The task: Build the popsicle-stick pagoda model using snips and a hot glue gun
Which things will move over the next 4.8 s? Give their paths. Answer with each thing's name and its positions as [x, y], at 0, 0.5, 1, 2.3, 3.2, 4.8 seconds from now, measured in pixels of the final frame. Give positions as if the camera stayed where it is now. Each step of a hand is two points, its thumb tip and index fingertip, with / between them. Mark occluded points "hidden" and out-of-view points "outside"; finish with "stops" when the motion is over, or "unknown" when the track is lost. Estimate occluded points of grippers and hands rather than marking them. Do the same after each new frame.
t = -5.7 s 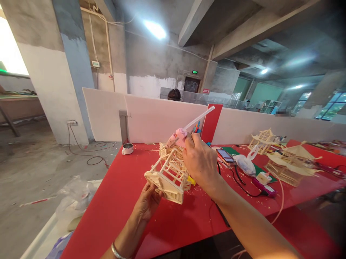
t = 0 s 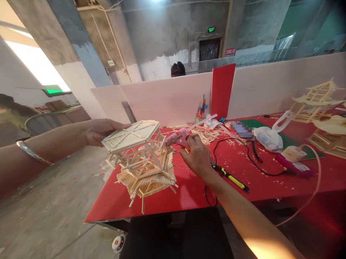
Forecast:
wooden stick pagoda model: hidden hidden [144, 163] [138, 164] [152, 156] hidden
pink hot glue gun: [180, 137] [180, 137] [183, 138] [188, 130] hidden hidden
right hand: [184, 147]/[184, 142] [187, 147]/[185, 142] [185, 146]/[187, 143] [190, 140]/[197, 140] [190, 144]/[194, 142] unknown

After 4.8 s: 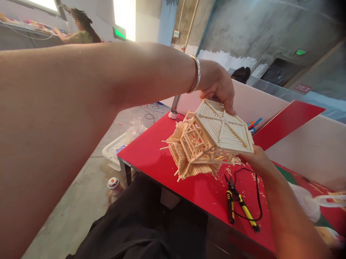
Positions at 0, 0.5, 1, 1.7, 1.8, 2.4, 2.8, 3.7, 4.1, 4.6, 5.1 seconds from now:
wooden stick pagoda model: hidden [204, 139] [201, 133] [198, 124] [198, 124] [197, 125] stops
pink hot glue gun: hidden hidden [244, 136] [242, 142] [241, 143] [237, 146] [235, 150] [233, 157] [236, 159] stops

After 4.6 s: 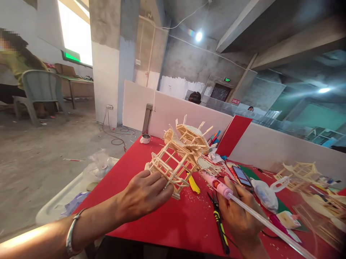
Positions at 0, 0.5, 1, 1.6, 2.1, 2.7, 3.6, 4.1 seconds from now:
wooden stick pagoda model: [178, 158] [177, 159] [179, 164] [183, 166] [181, 164] [180, 163] [181, 160] [182, 161]
pink hot glue gun: [218, 186] [219, 185] [230, 197] [237, 202] [236, 201] [225, 198] [223, 191] [225, 191]
left hand: [168, 188]/[170, 188] [168, 189]/[170, 190] [166, 196]/[169, 196] [166, 197]/[170, 199] [165, 198]/[170, 199] [162, 195]/[169, 196] [164, 187]/[171, 191] [165, 186]/[172, 191]
right hand: [221, 186]/[226, 179] [221, 186]/[225, 176] [227, 196]/[237, 189] [226, 195]/[230, 198] [224, 194]/[228, 196] [223, 197]/[226, 191] [229, 196]/[228, 186] [229, 195]/[228, 186]

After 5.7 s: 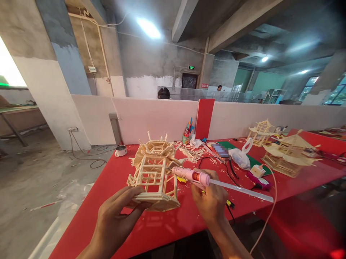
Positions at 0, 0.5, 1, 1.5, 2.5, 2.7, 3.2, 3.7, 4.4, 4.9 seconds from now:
wooden stick pagoda model: [154, 173] [156, 181] [157, 188] [156, 194] [159, 196] [158, 196] [155, 197] [133, 167] [117, 143] [132, 147]
pink hot glue gun: [193, 176] [196, 175] [200, 173] [196, 173] [175, 160] [171, 160] [165, 162] [174, 147] [198, 154] [191, 176]
left hand: [143, 197]/[143, 193] [148, 201]/[144, 192] [144, 200]/[142, 187] [143, 201]/[139, 188] [136, 217]/[138, 204] [136, 217]/[139, 205] [133, 219]/[136, 209] [119, 208]/[117, 211] [108, 197]/[120, 192] [122, 197]/[135, 194]
right hand: [197, 178]/[195, 171] [200, 179]/[199, 173] [200, 176]/[204, 172] [203, 178]/[200, 172] [182, 170]/[183, 163] [181, 170]/[180, 164] [177, 171]/[174, 167] [177, 159]/[176, 154] [190, 164]/[198, 168] [179, 184]/[191, 189]

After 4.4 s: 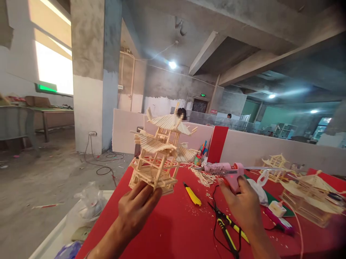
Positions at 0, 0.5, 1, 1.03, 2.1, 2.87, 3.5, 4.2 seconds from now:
wooden stick pagoda model: [162, 152] [172, 157] [175, 157] [175, 156] hidden [175, 152] [174, 152] [172, 151]
pink hot glue gun: [227, 171] [223, 189] [224, 183] [223, 182] [216, 175] [217, 175] [218, 176] [218, 179]
left hand: [153, 194]/[161, 193] [163, 196]/[173, 197] [167, 197]/[172, 196] [166, 197]/[172, 196] unknown
right hand: [221, 179]/[226, 184] [213, 194]/[221, 202] [217, 188]/[224, 183] [217, 188]/[224, 182] [222, 183]/[220, 178] [223, 185]/[222, 178] [225, 187]/[222, 181] [224, 188]/[223, 183]

